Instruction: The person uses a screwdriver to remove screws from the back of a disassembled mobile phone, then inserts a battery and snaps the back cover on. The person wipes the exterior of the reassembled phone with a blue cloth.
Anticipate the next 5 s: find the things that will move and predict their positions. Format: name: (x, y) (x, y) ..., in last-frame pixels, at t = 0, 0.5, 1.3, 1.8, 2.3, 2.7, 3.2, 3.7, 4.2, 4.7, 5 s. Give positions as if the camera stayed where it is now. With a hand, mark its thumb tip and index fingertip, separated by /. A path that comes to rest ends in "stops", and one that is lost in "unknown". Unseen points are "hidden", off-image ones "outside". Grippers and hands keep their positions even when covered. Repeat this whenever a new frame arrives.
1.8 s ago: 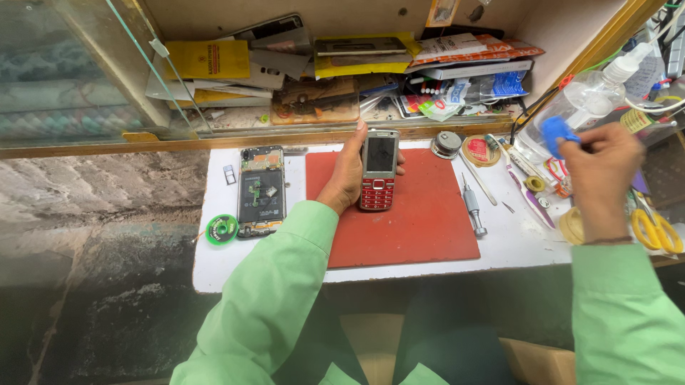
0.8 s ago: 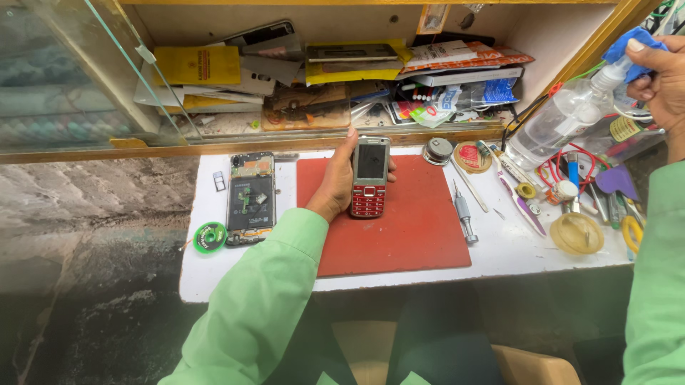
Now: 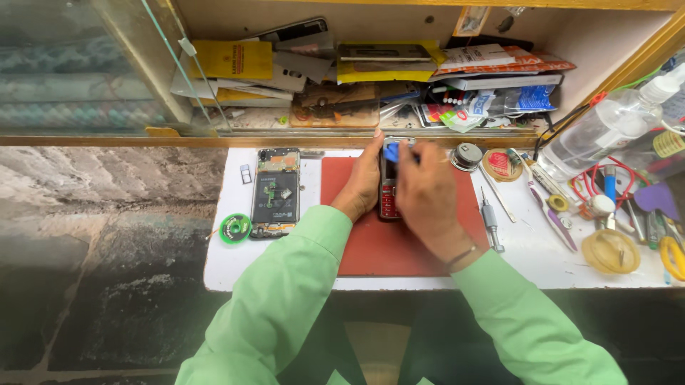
small blue cloth: (393, 153) (384, 160) (405, 140) (385, 152) (383, 214) (381, 210) (402, 186) (400, 185) (407, 192) (384, 210) (385, 201)
right hand: (404, 169)/(402, 143) (390, 187)/(386, 148) (415, 152)/(415, 140) (398, 173)/(389, 154) (398, 227)/(389, 210) (398, 219)/(390, 204) (411, 203)/(408, 189) (409, 203)/(400, 184) (419, 207)/(408, 190) (401, 223)/(387, 204) (404, 214)/(390, 194)

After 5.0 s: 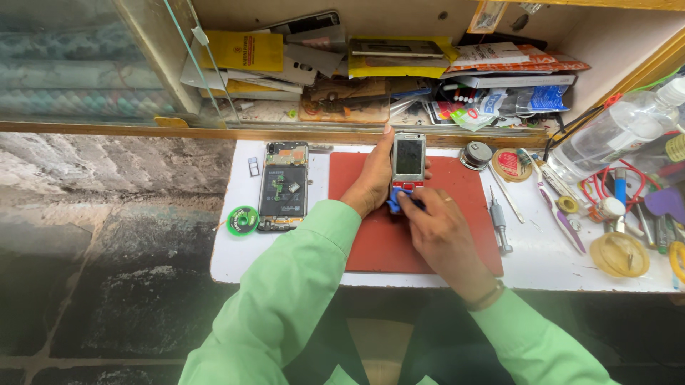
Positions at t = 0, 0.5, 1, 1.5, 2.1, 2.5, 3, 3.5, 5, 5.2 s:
red keypad mobile phone: (408, 173) (407, 173) (406, 175) (403, 176) (407, 180) (402, 178) (386, 174) (380, 197) (420, 217) (406, 215)
small blue cloth: (396, 199) (396, 199) (416, 200) (396, 217) (434, 150) (421, 198) (392, 204) (407, 205) (367, 208) (415, 213)
left hand: (386, 125)/(423, 147) (385, 125)/(421, 146) (383, 127)/(419, 147) (381, 127)/(417, 147) (394, 125)/(420, 145) (379, 123)/(399, 137) (384, 134)/(394, 144) (364, 185)/(359, 168) (376, 238)/(366, 190) (380, 238)/(363, 191)
right hand: (414, 213)/(401, 192) (411, 217)/(401, 195) (417, 216)/(412, 196) (410, 227)/(402, 209) (435, 168)/(436, 152) (424, 211)/(424, 194) (395, 217)/(402, 200) (412, 219)/(412, 202) (366, 244)/(382, 205) (405, 254)/(419, 216)

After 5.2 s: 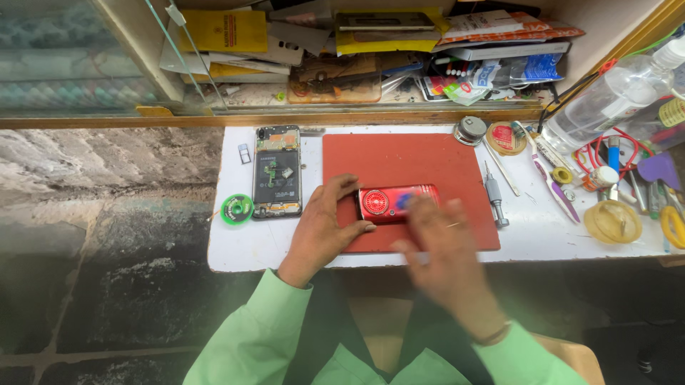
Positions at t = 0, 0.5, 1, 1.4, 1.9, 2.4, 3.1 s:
red keypad mobile phone: (396, 203) (395, 204) (398, 202) (396, 202) (396, 209) (399, 209) (386, 191)
small blue cloth: (405, 201) (418, 190) (410, 200) (388, 199) (417, 195) (423, 191) (414, 191)
left hand: (370, 228)/(350, 180) (368, 229)/(351, 182) (371, 229)/(354, 181) (370, 225)/(354, 179) (376, 221)/(369, 192) (375, 219)/(367, 192) (395, 207)/(398, 183)
right hand: (396, 244)/(409, 203) (403, 218)/(419, 183) (412, 236)/(416, 203) (387, 231)/(392, 199) (427, 207)/(423, 190) (436, 207)/(431, 187) (419, 199)/(417, 179)

